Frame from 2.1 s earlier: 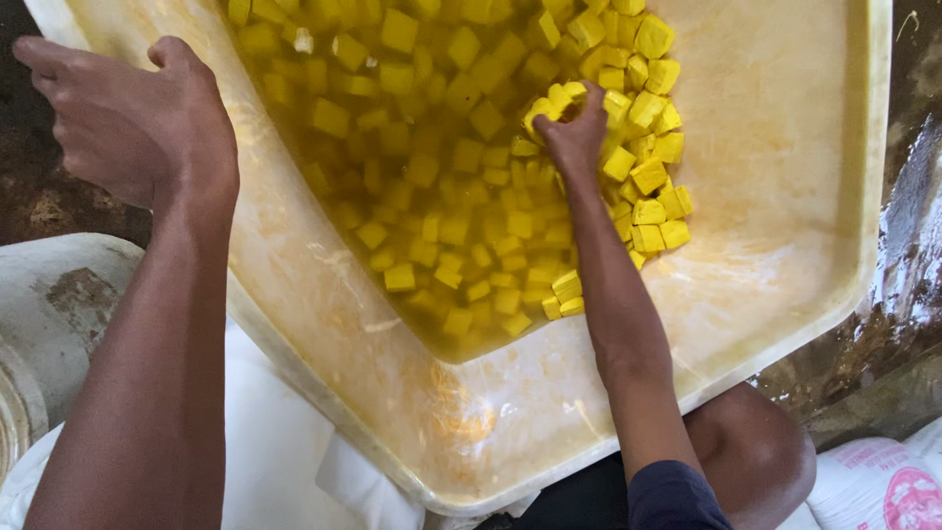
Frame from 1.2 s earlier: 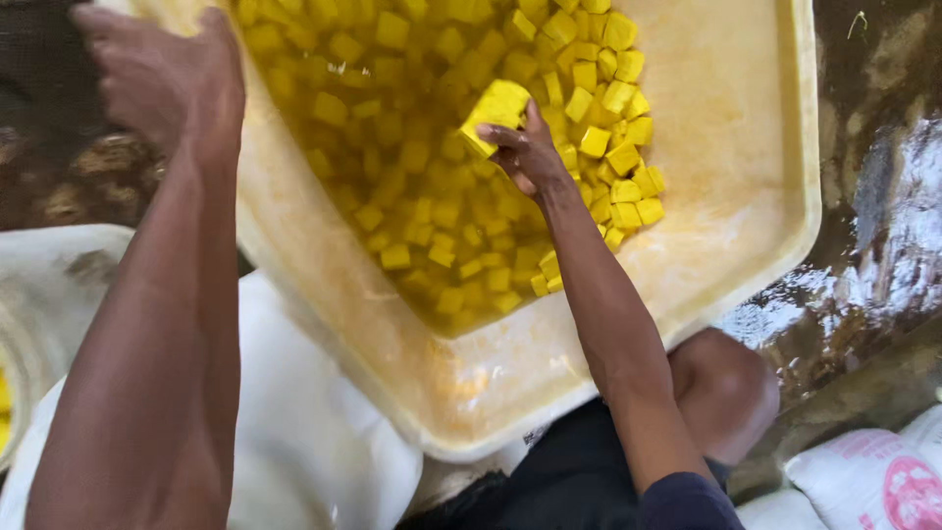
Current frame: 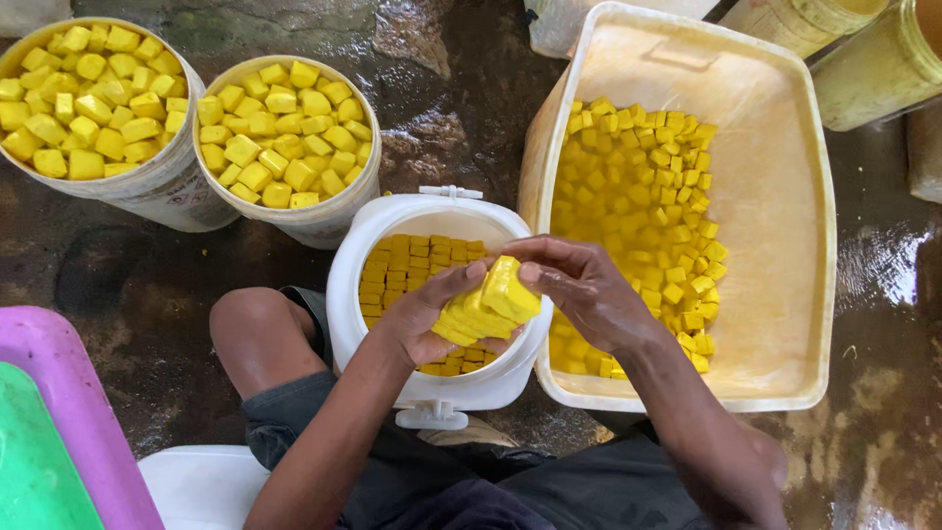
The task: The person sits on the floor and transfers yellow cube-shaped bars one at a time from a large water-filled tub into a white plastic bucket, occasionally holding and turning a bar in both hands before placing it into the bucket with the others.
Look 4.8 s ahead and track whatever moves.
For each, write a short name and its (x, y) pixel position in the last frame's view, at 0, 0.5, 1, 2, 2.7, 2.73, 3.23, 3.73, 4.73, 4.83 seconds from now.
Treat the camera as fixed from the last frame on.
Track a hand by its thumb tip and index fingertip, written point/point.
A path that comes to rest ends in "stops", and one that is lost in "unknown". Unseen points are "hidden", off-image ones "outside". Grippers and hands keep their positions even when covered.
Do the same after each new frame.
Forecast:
bunch of yellow cubes: (487, 303) (481, 330) (487, 350) (491, 313) (457, 323) (456, 323) (482, 282) (436, 300) (390, 365) (385, 368)
left hand: (472, 267)/(515, 273) (458, 267)/(513, 298) (451, 272)/(499, 316) (462, 301)/(442, 273) (432, 272)/(466, 280) (430, 270)/(464, 278) (401, 266)/(420, 257) (388, 276)/(434, 262) (294, 191)/(301, 186) (287, 195)/(293, 191)
right hand: (525, 270)/(501, 254) (520, 306)/(486, 314) (529, 326)/(488, 328) (534, 317)/(501, 269) (447, 345)/(444, 287) (449, 339)/(448, 285) (491, 291)/(471, 242) (419, 364)/(424, 271) (388, 379)/(388, 363) (383, 385)/(381, 366)

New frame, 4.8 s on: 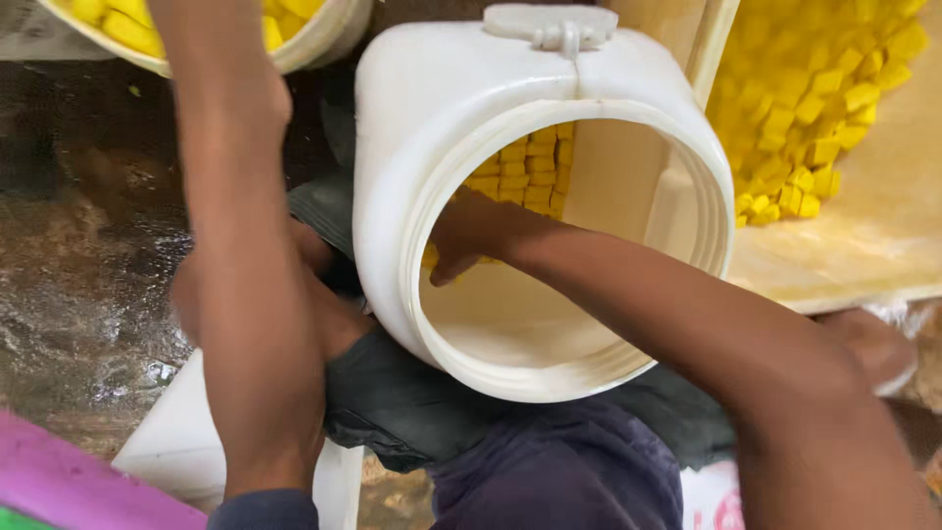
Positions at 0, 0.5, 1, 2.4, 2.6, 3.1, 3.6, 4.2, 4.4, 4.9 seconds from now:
left hand: outside (211, 38)/(211, 27) (217, 51)/(219, 45) (238, 55)/(245, 66) (243, 44)/(251, 58) outside outside outside outside outside
right hand: (435, 286)/(423, 249) (426, 292)/(417, 261) (431, 271)/(422, 242) (432, 302)/(421, 277) (434, 270)/(424, 247) (547, 264)/(520, 212) (715, 209)/(704, 195) (668, 217)/(669, 197) (758, 156)/(757, 143) (737, 132)/(777, 108)

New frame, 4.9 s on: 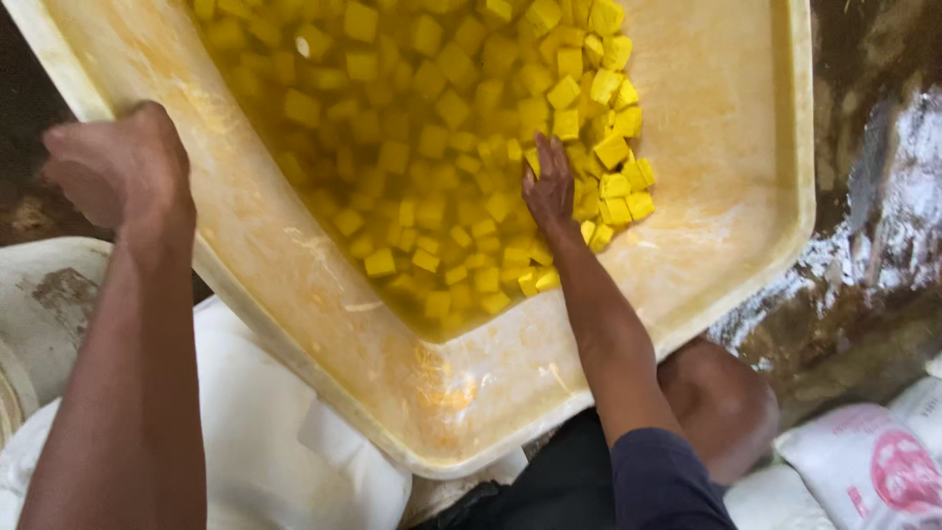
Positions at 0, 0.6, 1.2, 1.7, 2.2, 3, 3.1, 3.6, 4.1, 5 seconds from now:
bunch of yellow cubes: hidden (525, 143) (527, 126) (519, 128) (487, 139) (260, 228) (194, 296) outside outside outside
left hand: (140, 126)/(130, 142) (152, 127)/(137, 137) (156, 118)/(139, 134) (158, 115)/(141, 132) (156, 105)/(129, 127) (100, 166)/(166, 175) (55, 288)/(191, 254) outside outside outside
right hand: (525, 161)/(539, 123) (505, 132)/(544, 111) (501, 114)/(537, 101) (492, 127)/(545, 106) (455, 147)/(510, 104) (235, 302)/(279, 124) (148, 428)/(118, 266) outside outside outside

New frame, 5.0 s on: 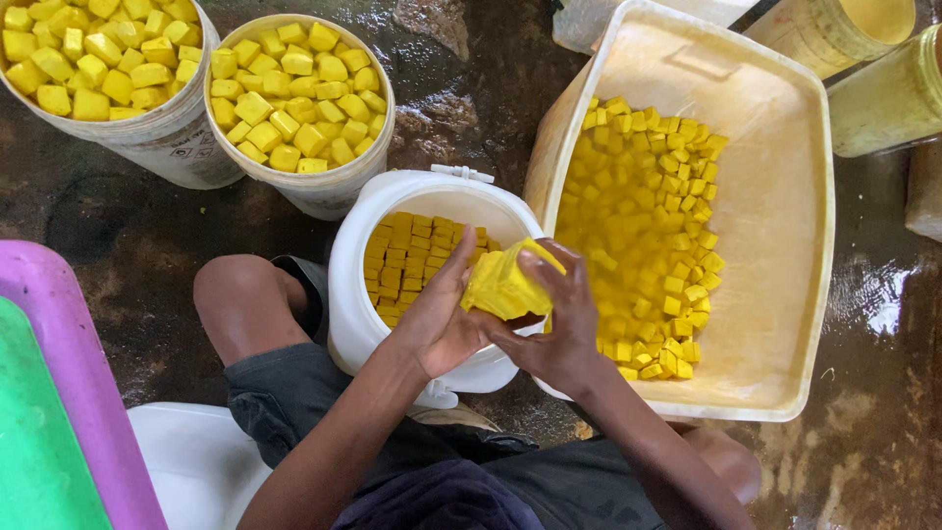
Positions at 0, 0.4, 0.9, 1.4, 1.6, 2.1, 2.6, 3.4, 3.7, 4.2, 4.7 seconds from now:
bunch of yellow cubes: (511, 281) (529, 240) (463, 270) (414, 297) hidden hidden hidden hidden hidden hidden hidden
left hand: (456, 231)/(520, 249) (458, 232)/(505, 249) (331, 108)/(345, 116) unknown
right hand: (482, 319)/(535, 255) (516, 292)/(547, 201) (467, 300)/(455, 231) (402, 316)/(402, 274) (391, 296)/(392, 257) (373, 296)/(375, 262) (381, 283)/(380, 259) (486, 301)/(469, 287) (671, 314)/(670, 300) (607, 321)/(604, 312) (551, 309)/(561, 290)

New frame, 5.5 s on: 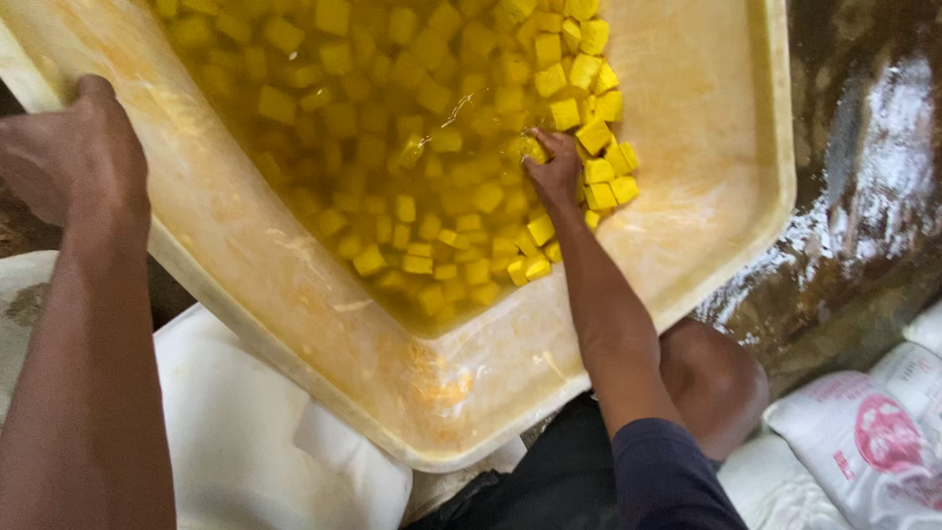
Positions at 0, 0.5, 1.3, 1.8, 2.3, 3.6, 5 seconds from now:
bunch of yellow cubes: (530, 149) (506, 121) (457, 129) (422, 128) (412, 138) outside hidden
left hand: (88, 94)/(75, 115) (90, 96)/(77, 123) (99, 80)/(99, 122) (103, 76)/(98, 117) (106, 79)/(101, 124) outside outside
right hand: (519, 155)/(530, 119) (487, 124)/(511, 88) (431, 131)/(471, 93) (404, 139)/(436, 91) (384, 150)/(429, 103) outside (179, 376)/(175, 339)

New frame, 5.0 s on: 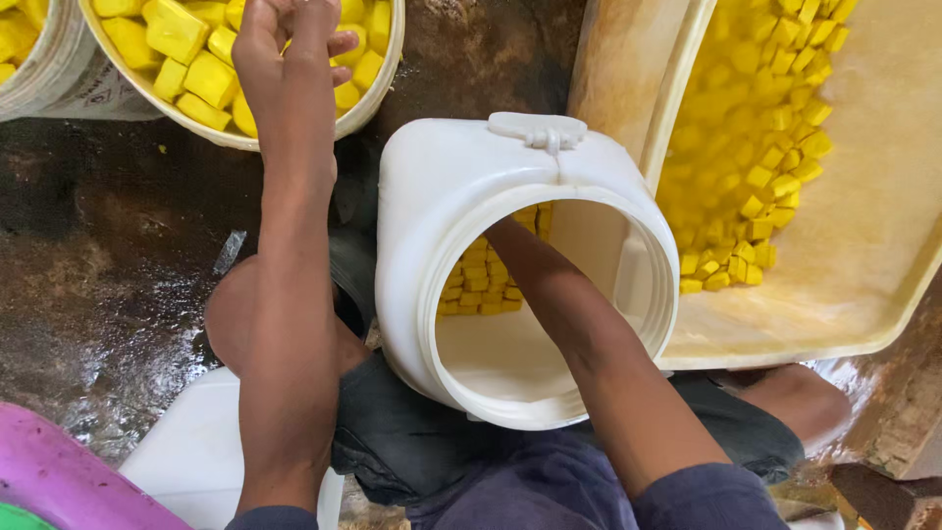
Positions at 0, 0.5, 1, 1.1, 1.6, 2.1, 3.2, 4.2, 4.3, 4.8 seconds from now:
bunch of yellow cubes: hidden hidden hidden hidden hidden hidden (800, 23) (734, 9) (746, 8) (700, 37)
left hand: outside/(327, 4) (357, 13)/(362, 16) (359, 20)/(367, 29) (353, 19)/(365, 32) (269, 42)/(265, 24) outside outside outside outside outside
right hand: (422, 195)/(430, 168) (431, 201)/(436, 178) (432, 205)/(434, 187) (434, 201)/(436, 183) (591, 320)/(572, 281) (709, 218)/(702, 208) (789, 22)/(811, 7) (711, 22)/outside (725, 15)/outside (677, 44)/(713, 18)

